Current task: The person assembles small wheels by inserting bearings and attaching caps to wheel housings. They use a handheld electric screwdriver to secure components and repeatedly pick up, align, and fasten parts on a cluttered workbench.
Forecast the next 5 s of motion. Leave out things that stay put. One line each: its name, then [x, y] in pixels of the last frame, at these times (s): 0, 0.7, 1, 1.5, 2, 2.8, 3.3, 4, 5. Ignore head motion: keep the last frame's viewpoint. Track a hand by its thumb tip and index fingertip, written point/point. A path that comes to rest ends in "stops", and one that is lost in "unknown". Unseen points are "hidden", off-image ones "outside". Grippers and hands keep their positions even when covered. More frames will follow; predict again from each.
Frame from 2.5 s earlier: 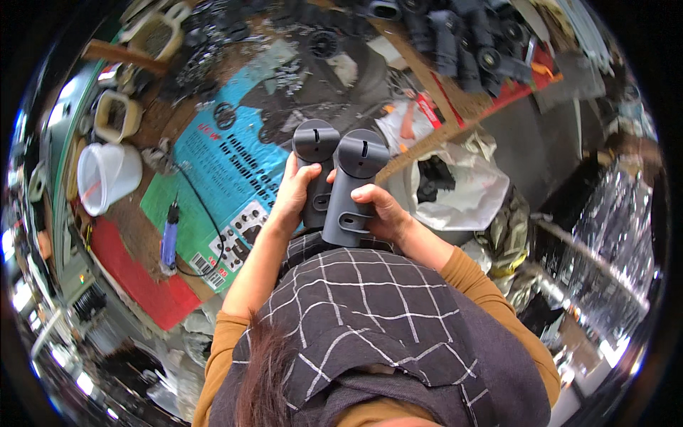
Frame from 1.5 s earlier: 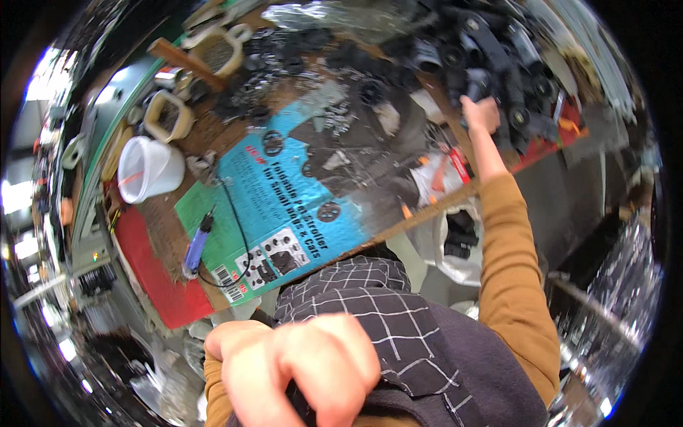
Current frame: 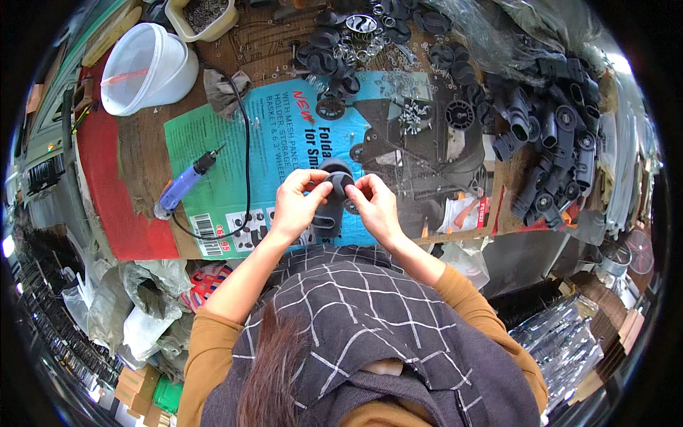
dark grey wheel housing: [331, 206] [341, 217] [340, 216] [341, 216] [343, 213] [341, 210] [355, 199] [285, 178] [267, 177]
round black ridged cap: [339, 186] [344, 195] [343, 194] [343, 194] [342, 187] [354, 188] [369, 182] [280, 154] [269, 156]
dark grey wheel housing: [514, 138] [514, 138] [514, 138] [514, 138] [514, 138] [514, 138] [514, 138] [510, 136] [376, 200]
left hand: [330, 181]/[327, 172] [334, 194]/[332, 172] [335, 194]/[333, 172] [335, 202]/[338, 178] [342, 200]/[328, 173] [299, 150]/[337, 152] [306, 148]/[342, 150] [277, 149]/[280, 132] [349, 165]/[354, 152]
right hand: [347, 184]/[355, 186] [348, 193]/[355, 176] [348, 190]/[353, 177] [347, 197]/[349, 179] [340, 197]/[355, 175] [336, 219]/[350, 187] [350, 204]/[370, 174] [511, 102]/[530, 114] [380, 160]/[378, 149]

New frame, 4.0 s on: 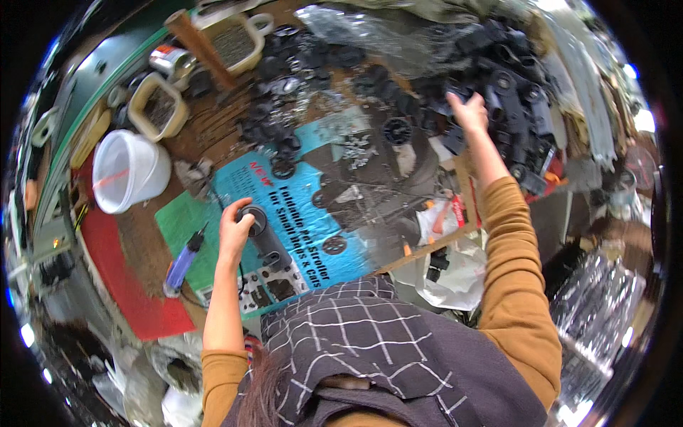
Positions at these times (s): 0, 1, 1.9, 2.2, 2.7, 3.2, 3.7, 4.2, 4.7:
dark grey wheel housing: [264, 239] [248, 242] stops
dark grey wheel housing: [459, 128] [339, 236] [338, 231] [338, 232] [342, 237] [326, 231] [333, 247] [354, 271] [353, 256]
round black ridged cap: hidden [321, 203] [335, 208] [334, 208] [333, 218] [327, 205] [333, 217] [358, 237] [351, 231]
left hand: [252, 216]/[251, 201] [307, 214]/[306, 201] [330, 215]/[322, 195] [327, 214]/[321, 194] [337, 231]/[326, 206] [302, 203]/[303, 192] [285, 208]/[313, 206] [315, 221]/[340, 218] [312, 212]/[332, 223]
right hand: [446, 96]/[471, 97] [334, 200]/[331, 191] [347, 208]/[351, 200] [342, 210]/[341, 197] [337, 216]/[339, 202] [326, 256]/[326, 224] [327, 267]/[336, 234] [354, 238]/[364, 241] [352, 275]/[370, 235]

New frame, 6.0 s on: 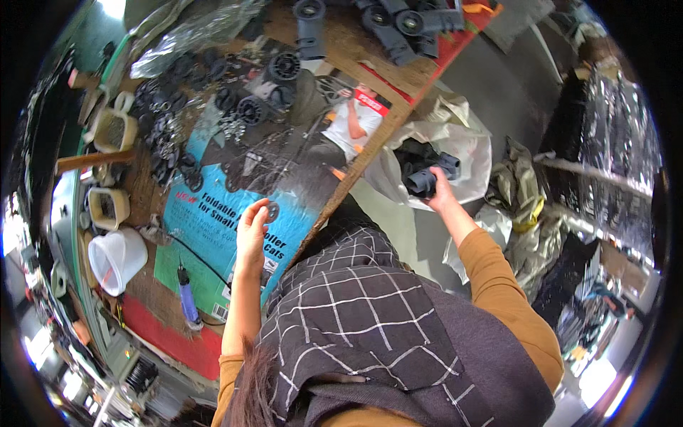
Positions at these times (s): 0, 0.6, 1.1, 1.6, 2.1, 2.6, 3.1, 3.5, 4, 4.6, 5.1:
smartphone: hidden [81, 101] [81, 101] [81, 101] [84, 98] [64, 103] [95, 123] [95, 127] [95, 132] [100, 119] [83, 100]
left hand: [265, 208]/[268, 199] [217, 250]/[212, 246] [248, 244]/[203, 240] [260, 252]/[210, 246] [257, 253]/[209, 247] [251, 246]/[202, 241] [247, 245]/[198, 240] unknown
right hand: [429, 167]/[425, 173] [210, 90]/[207, 84] [97, 114]/[100, 97] [85, 126]/[93, 112] [89, 105]/[91, 85] [70, 79]/[65, 111] [104, 91]/[92, 137] [107, 90]/[93, 139] [105, 96]/[93, 143] [97, 103]/[103, 125] [90, 101]/[88, 91]

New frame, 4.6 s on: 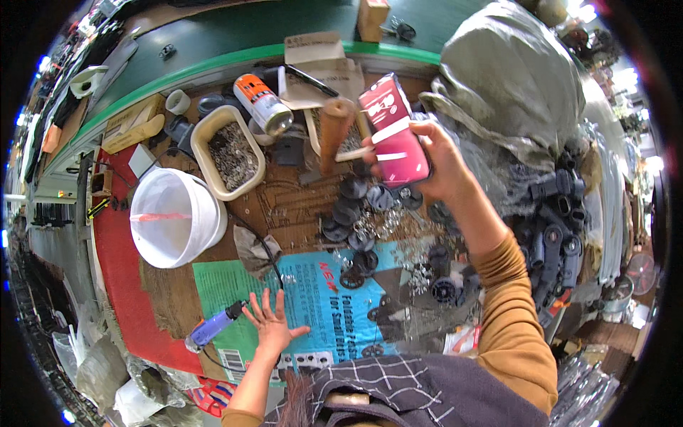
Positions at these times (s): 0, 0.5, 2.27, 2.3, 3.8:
smartphone: [394, 131] [326, 17] hidden hidden hidden
dark grey wheel housing with exposed bearing: hidden hidden [512, 274] [511, 277] [379, 346]
left hand: [308, 331]/[276, 292] [317, 343]/[285, 303] [434, 274]/[440, 245] [439, 285]/[441, 253] [374, 327]/[373, 315]
right hand: [412, 113]/[371, 125] [328, 29]/[335, 18] [501, 270]/[529, 266] [494, 280]/[522, 271] [474, 213]/[477, 214]

